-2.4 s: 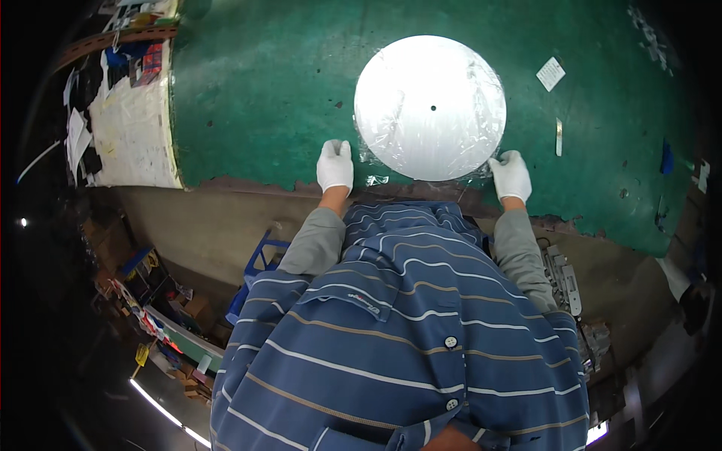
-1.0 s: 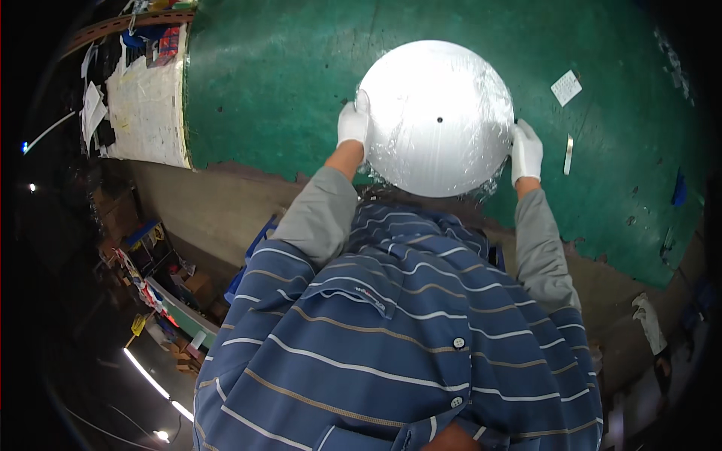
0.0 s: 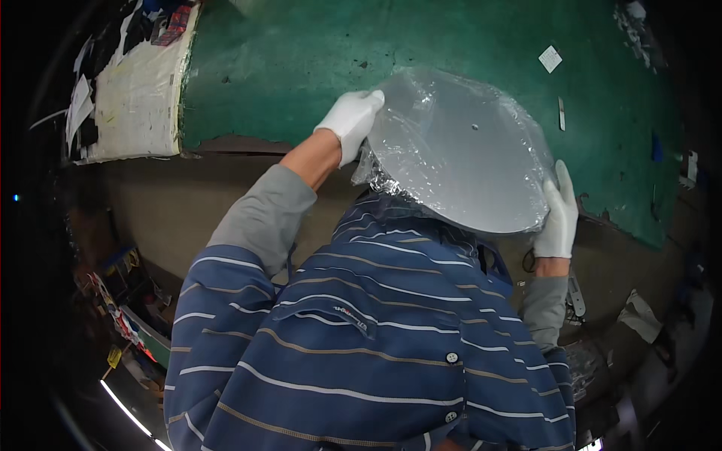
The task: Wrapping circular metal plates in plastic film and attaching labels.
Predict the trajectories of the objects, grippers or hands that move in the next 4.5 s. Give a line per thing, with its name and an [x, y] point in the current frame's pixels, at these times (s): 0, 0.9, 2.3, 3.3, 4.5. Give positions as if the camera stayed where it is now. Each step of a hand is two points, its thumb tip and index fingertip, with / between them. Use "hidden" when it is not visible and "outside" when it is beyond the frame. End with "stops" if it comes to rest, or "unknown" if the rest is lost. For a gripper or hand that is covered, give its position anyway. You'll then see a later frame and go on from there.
round metal plate in clear film: [463, 149] [470, 150] [452, 97] stops
white paper label: [551, 59] [551, 59] [551, 59] [543, 65] [481, 89]
left hand: [381, 88]/[387, 101] [386, 110]/[394, 131] [394, 86]/[384, 89] [442, 72]/[428, 46] [397, 108]/[368, 90]
right hand: [555, 180]/[553, 166] [562, 163]/[545, 163] [517, 113]/[518, 121] [545, 74]/[556, 57] [517, 117]/[536, 118]

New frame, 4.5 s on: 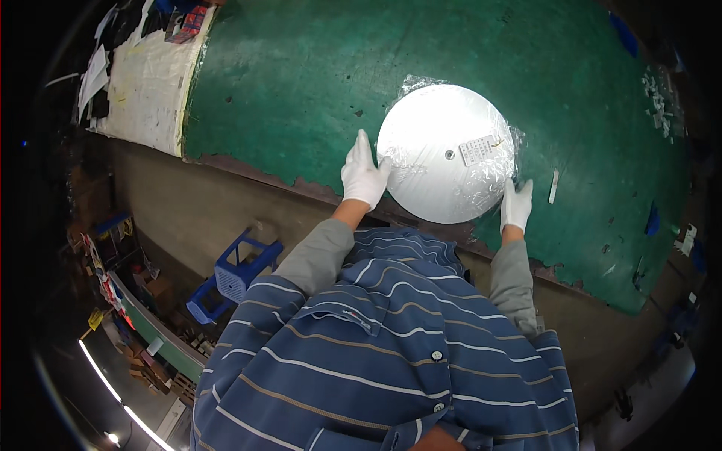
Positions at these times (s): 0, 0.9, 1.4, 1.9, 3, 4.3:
round metal plate in clear film: [447, 153] [447, 153] [449, 152] [432, 155] [413, 245] [406, 322]
white paper label: [476, 150] [476, 150] [474, 149] [458, 151] [441, 229] [423, 304]
left hand: [387, 157]/[363, 134] [375, 138]/[356, 119] [482, 123]/[486, 77] [476, 148]/[478, 98] [442, 233]/[429, 180] [419, 309]/[417, 281]
right hand: [507, 182]/[528, 182] [515, 195]/[520, 194] [475, 224]/[471, 216] [430, 230]/[418, 221] [420, 301]/[415, 288] [407, 366]/[407, 357]

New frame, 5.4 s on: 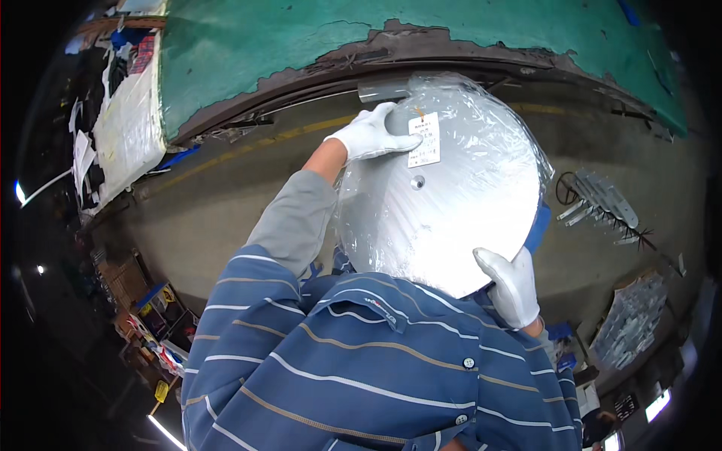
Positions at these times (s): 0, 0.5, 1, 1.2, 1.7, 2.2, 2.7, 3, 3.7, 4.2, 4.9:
round metal plate in clear film: [434, 187] [408, 265] [416, 273] [412, 269] [419, 226] [430, 196] [425, 209] [424, 199] [399, 139] outside [397, 2]
white paper label: [423, 140] [405, 232] [415, 249] [413, 247] hidden hidden hidden hidden hidden [387, 17] [391, 15]
left hand: [416, 143]/[390, 108] [400, 235]/[375, 214] [414, 252]/[394, 238] [411, 247]/[391, 236] [404, 206]/[401, 212] [390, 194]/[405, 200] [384, 204]/[391, 211] [375, 202]/[378, 204] [318, 124]/[329, 128] outside [353, 23]/[324, 25]
right hand: [483, 254]/[476, 232] [459, 291]/[445, 283] [475, 287]/[477, 278] [470, 280]/[484, 256] [480, 212]/[479, 211] [472, 183]/[475, 197] [464, 193]/[472, 199] [475, 187]/[472, 181] [491, 139]/[482, 125] outside [466, 9]/[473, 9]

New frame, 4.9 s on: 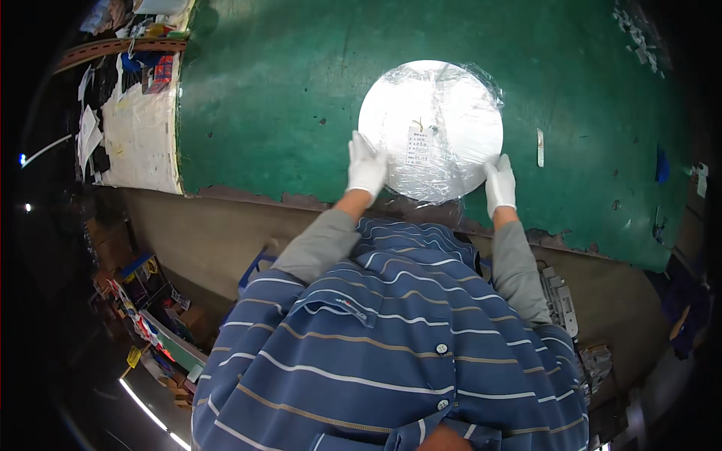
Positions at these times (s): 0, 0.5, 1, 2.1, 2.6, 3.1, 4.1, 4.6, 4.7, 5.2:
round metal plate in clear film: [431, 132] [431, 142] [416, 209] [419, 197] [425, 182] [434, 151] [431, 106] [433, 152] stops
white paper label: [420, 147] [419, 157] [411, 200] [422, 176] [411, 160] hidden hidden hidden hidden hidden
left hand: [381, 148]/[352, 134] [366, 134]/[364, 140] [341, 171]/[336, 159] [355, 189]/[359, 177] [353, 189]/[352, 177] [348, 145]/[349, 137] [363, 115]/[355, 110] [352, 109]/[369, 120] [339, 102]/[363, 111] [374, 148]/[365, 153]
right hand: [492, 160]/[501, 152] [504, 152]/[491, 158] [509, 216]/[496, 204] [513, 227]/[498, 222] [518, 214]/[515, 208] [549, 137]/[535, 145] [522, 138]/[509, 130] [510, 126]/[504, 140] [512, 121]/[504, 135] [503, 117]/[504, 134]

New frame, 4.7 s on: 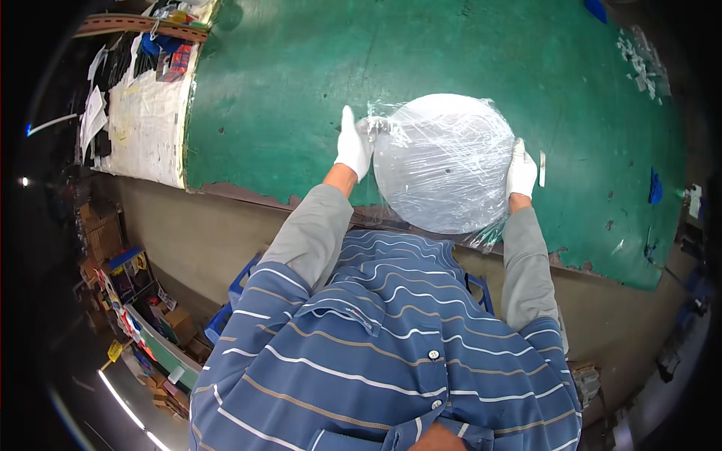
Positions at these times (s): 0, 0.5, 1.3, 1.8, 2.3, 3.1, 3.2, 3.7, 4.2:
round metal plate in clear film: [444, 165] [446, 167] [443, 160] [442, 166] [442, 170] [476, 131] [466, 141] [441, 201] [427, 182]
white paper label: hidden hidden hidden hidden hidden hidden hidden [417, 222] [414, 203]
left hand: [358, 109]/[380, 120] [385, 158]/[375, 162] [421, 136]/[412, 110] [389, 176]/[373, 165] [378, 183]/[368, 191] [409, 129]/[409, 120] [403, 134]/[403, 124] [407, 176]/[403, 167] [357, 187]/[346, 178]
right hand: [520, 141]/[510, 154] [510, 137]/[509, 154] [485, 168]/[499, 147] [497, 199]/[505, 194] [511, 191]/[499, 192] [551, 160]/[541, 143] [548, 161]/[538, 146] [513, 204]/[504, 204] [521, 217]/[511, 221]

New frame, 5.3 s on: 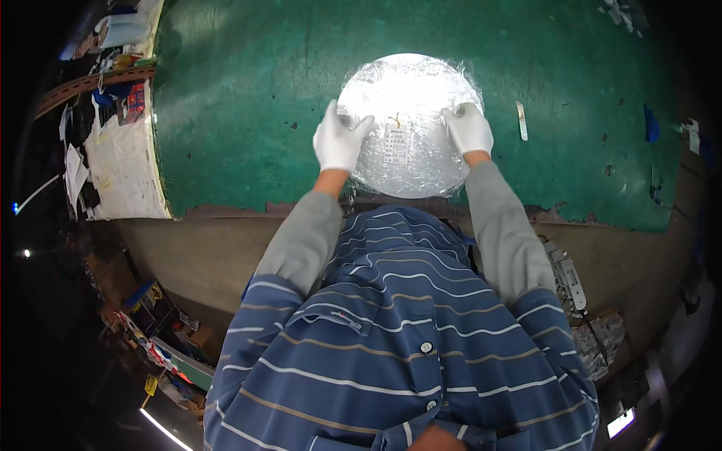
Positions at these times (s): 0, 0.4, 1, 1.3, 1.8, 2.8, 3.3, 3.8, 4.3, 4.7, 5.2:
round metal plate in clear film: [408, 126] [405, 127] [408, 128] [408, 125] [406, 124] [406, 124] [406, 124] [406, 124] [408, 112] [409, 92] [407, 89]
white paper label: [396, 145] [392, 146] [394, 152] [394, 152] [401, 140] hidden hidden hidden [396, 129] [395, 106] hidden
small metal blade: [522, 121] [522, 121] [522, 121] [522, 121] [530, 118] [351, 198] [450, 187] [526, 153] [530, 158] stops
left hand: [358, 117]/[337, 113] [331, 113]/[309, 105] [371, 150]/[352, 121] [377, 160]/[361, 128] [341, 198]/[315, 181] [370, 227]/[355, 209] [366, 226]/[354, 206] [356, 177]/[334, 157] [342, 145]/[326, 137] [336, 123]/[331, 116] [362, 164]/[363, 165]
right hand: [450, 110]/[467, 109] [479, 112]/[490, 110] [462, 152]/[478, 130] [461, 149]/[478, 126] [535, 132]/[545, 128] [373, 193]/[378, 188] [476, 191]/[470, 182] [514, 162]/[513, 158] [480, 150]/[476, 145] [479, 127]/[475, 124] [489, 157]/[498, 151]

